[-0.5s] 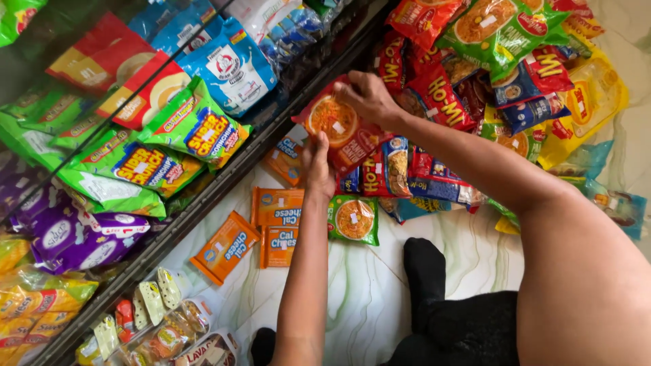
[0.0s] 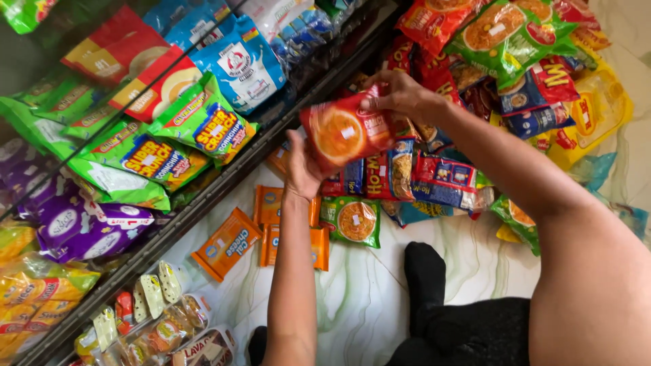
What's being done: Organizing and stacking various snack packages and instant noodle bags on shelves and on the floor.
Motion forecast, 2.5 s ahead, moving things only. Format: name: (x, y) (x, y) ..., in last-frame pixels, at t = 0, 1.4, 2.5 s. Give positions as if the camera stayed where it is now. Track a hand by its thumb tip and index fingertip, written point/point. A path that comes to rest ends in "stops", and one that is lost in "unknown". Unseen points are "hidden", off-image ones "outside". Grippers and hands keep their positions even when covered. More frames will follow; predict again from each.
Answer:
red instant noodle packet: (346, 130) outside outside
left hand: (296, 133)/(325, 128) outside outside
right hand: (362, 111)/(362, 98) outside (109, 7)/outside

